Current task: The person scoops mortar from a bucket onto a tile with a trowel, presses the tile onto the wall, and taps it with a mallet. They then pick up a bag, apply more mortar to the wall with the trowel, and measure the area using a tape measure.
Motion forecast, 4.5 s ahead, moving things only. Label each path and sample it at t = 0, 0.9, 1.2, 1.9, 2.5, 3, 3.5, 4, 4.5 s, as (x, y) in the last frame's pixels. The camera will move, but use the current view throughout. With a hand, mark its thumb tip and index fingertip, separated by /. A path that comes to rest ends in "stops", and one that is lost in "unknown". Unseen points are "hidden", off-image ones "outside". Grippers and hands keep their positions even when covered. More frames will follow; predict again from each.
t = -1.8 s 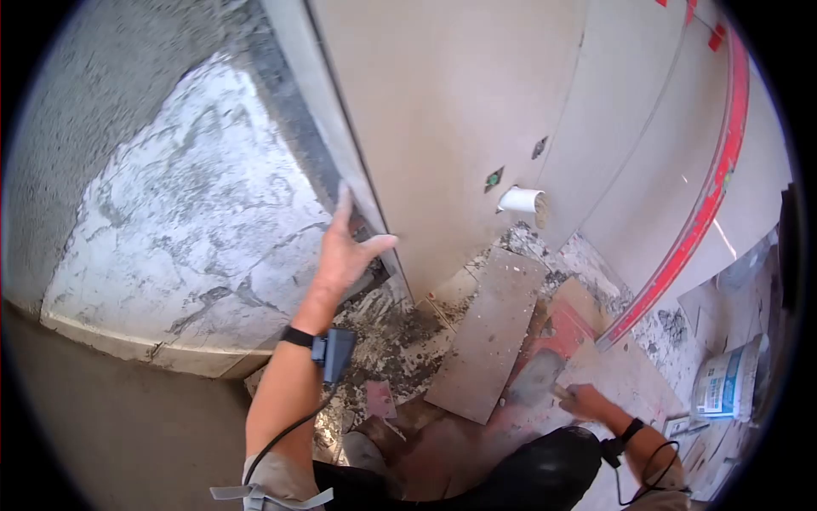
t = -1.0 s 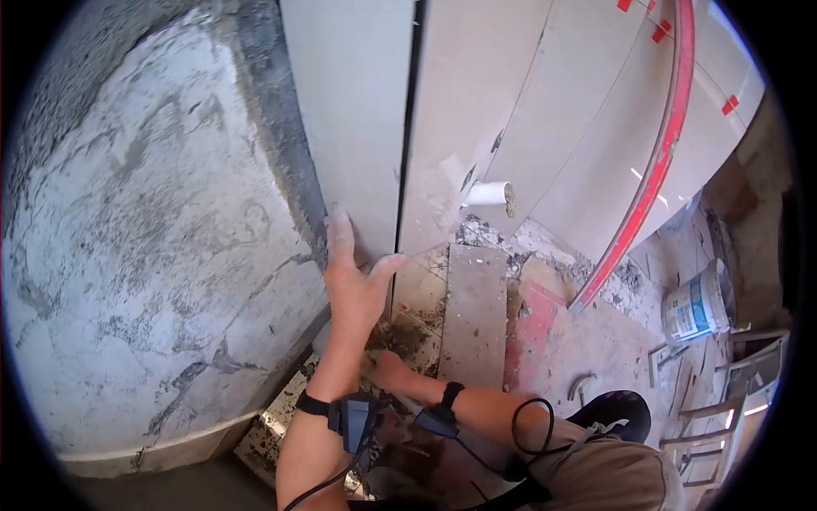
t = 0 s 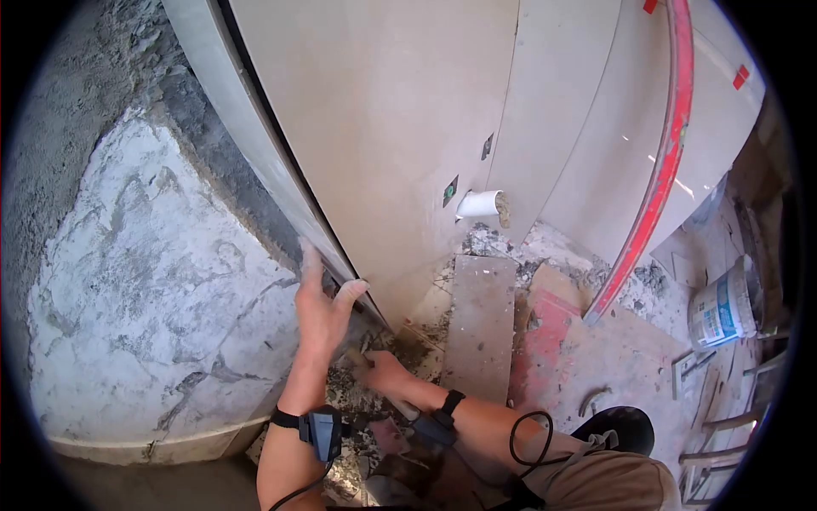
rubber mallet with wooden handle: (357, 360) (397, 368) (233, 394) (190, 261) (169, 221) (158, 218) (169, 301) (434, 372) (348, 360)
narrow beige tile strip: (268, 160) (265, 117) (258, 107) (262, 88) (268, 74) (271, 66) (271, 91) (270, 147) (261, 164)
left hand: (361, 282)/(307, 239) (344, 275)/(285, 225) (385, 284)/(319, 230) (387, 261)/(298, 228) (383, 265)/(301, 227) (380, 262)/(304, 221) (368, 266)/(300, 218) (349, 264)/(283, 209) (364, 257)/(285, 203)
right hand: (354, 369)/(362, 364) (441, 404)/(441, 393) (353, 499)/(317, 425) (233, 338)/(222, 278) (206, 333)/(205, 260) (199, 333)/(198, 256) (244, 399)/(219, 306) (487, 406)/(480, 387) (363, 387)/(368, 381)

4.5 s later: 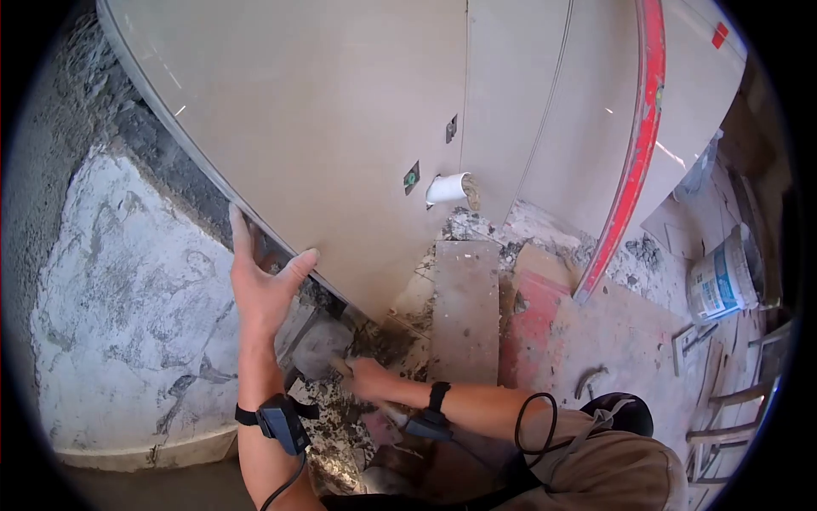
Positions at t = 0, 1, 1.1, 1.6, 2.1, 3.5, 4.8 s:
rubber mallet with wooden handle: (328, 354) (328, 356) (333, 361) (390, 344) (86, 207) (531, 346) (560, 358)
narrow beige tile strip: (211, 176) (201, 157) (193, 152) (158, 110) (146, 78) (176, 164) (176, 164)
left hand: (313, 253)/(239, 209) (311, 258)/(235, 214) (310, 259)/(234, 214) (303, 255)/(229, 196) (314, 258)/(253, 205) (255, 204)/(184, 159) (432, 357)/(423, 350)
right hand: (344, 380)/(349, 374) (344, 382)/(349, 373) (349, 387)/(355, 379) (491, 411)/(457, 360) (133, 313)/(136, 273) (544, 375)/(547, 369) (491, 364)/(494, 367)

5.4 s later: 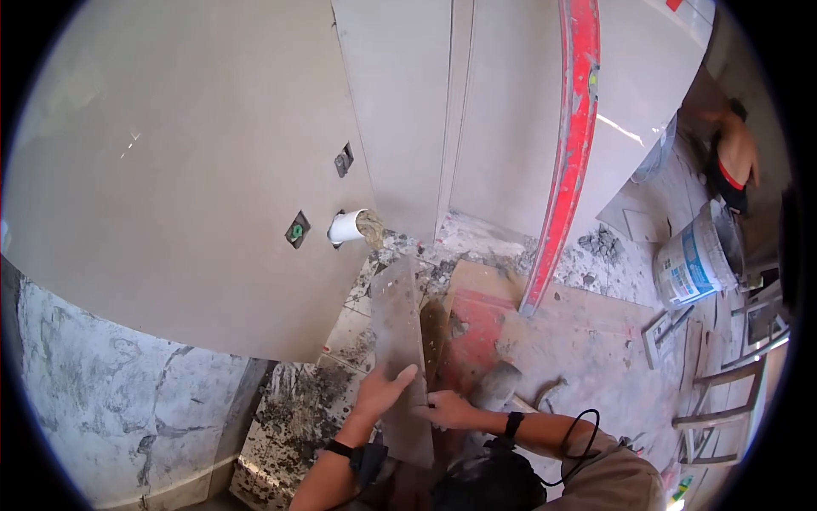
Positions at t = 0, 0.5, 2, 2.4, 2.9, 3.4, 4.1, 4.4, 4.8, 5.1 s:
wide rectangular beige tile: (402, 358) (369, 368) outside outside (224, 478) (192, 508) hidden outside outside outside
left hand: (410, 370)/(392, 357) (366, 379)/(356, 371) (228, 502)/(230, 491) outside/(233, 510) outside/(208, 505) outside/(205, 504) outside/(184, 505) outside (204, 493)/(208, 498) (256, 508)/(236, 497)
right hand: (415, 412)/(418, 411) (419, 370)/(416, 355) (293, 447)/(325, 430) (211, 486)/(233, 464) (166, 432)/(161, 380) (299, 499)/(274, 462) unknown

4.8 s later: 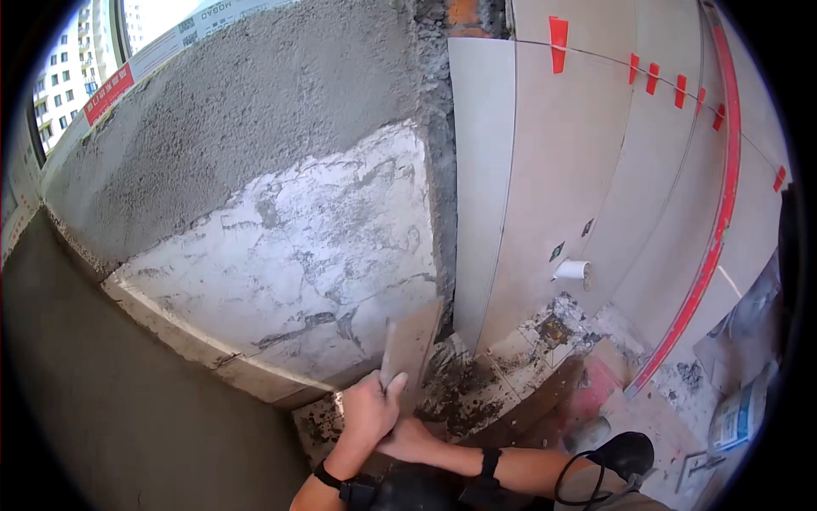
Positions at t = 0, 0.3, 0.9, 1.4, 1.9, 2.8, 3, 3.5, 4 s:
wide rectangular beige tile: (408, 358) (440, 376) (398, 373) (394, 361) (390, 349) (385, 346) (383, 346) (381, 348) (389, 316)
left hand: (403, 377)/(387, 386) (437, 412)/(418, 398) (309, 445)/(321, 456) (353, 436)/(350, 426) (323, 417)/(332, 405) (316, 414)/(320, 400) (316, 415)/(320, 401) (316, 420)/(321, 405) (356, 465)/(363, 462)
right hand: (368, 441)/(374, 418) (385, 425)/(391, 414) (413, 403)/(404, 390) (418, 387)/(403, 376) (415, 374)/(400, 366) (413, 370)/(399, 361) (413, 369)/(398, 360) (411, 372)/(394, 365) (391, 394)/(385, 381)

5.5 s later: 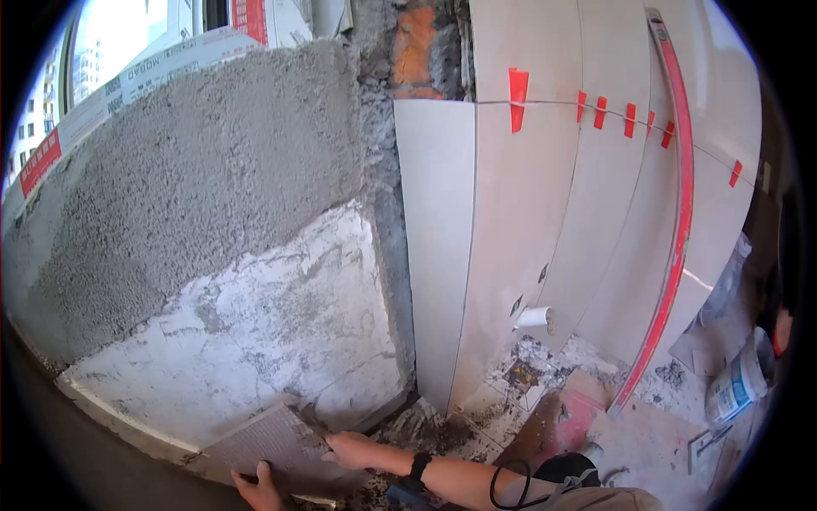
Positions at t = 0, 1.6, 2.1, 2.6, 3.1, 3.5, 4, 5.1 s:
left hand: (261, 463)/(240, 455) outside unknown
right hand: (325, 460)/(333, 446) (623, 97)/(639, 136) outside (758, 252)/(748, 290) unknown

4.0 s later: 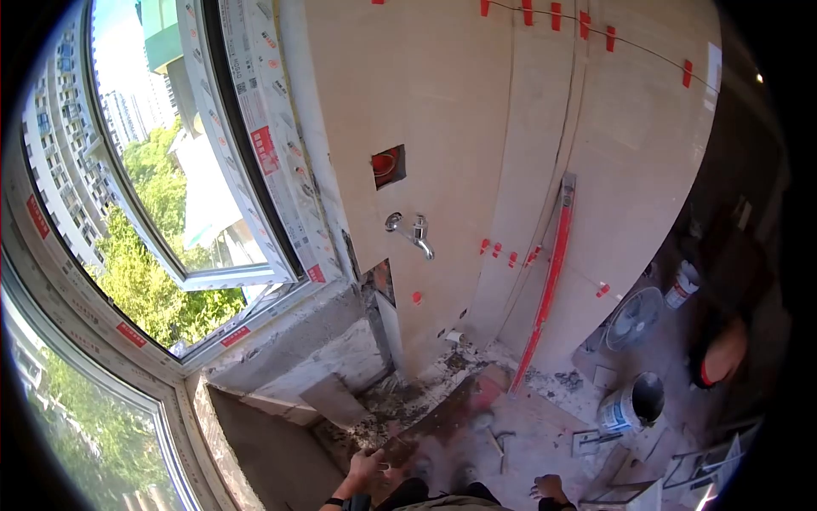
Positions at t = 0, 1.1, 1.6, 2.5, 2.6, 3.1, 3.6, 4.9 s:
left hand: (382, 450)/(383, 452) (407, 454)/(404, 454) (406, 456)/(403, 456) (403, 459)/(402, 459) (402, 460)/(400, 459) (404, 455)/(402, 456) (407, 452)/(404, 455) (404, 460)/(400, 461)
right hand: (537, 481)/(532, 488) (539, 478)/(532, 488) (538, 474)/(534, 483) (545, 460)/(536, 467) (545, 460)/(536, 466) (540, 464)/(535, 469) (544, 463)/(533, 468) (537, 465)/(528, 469)

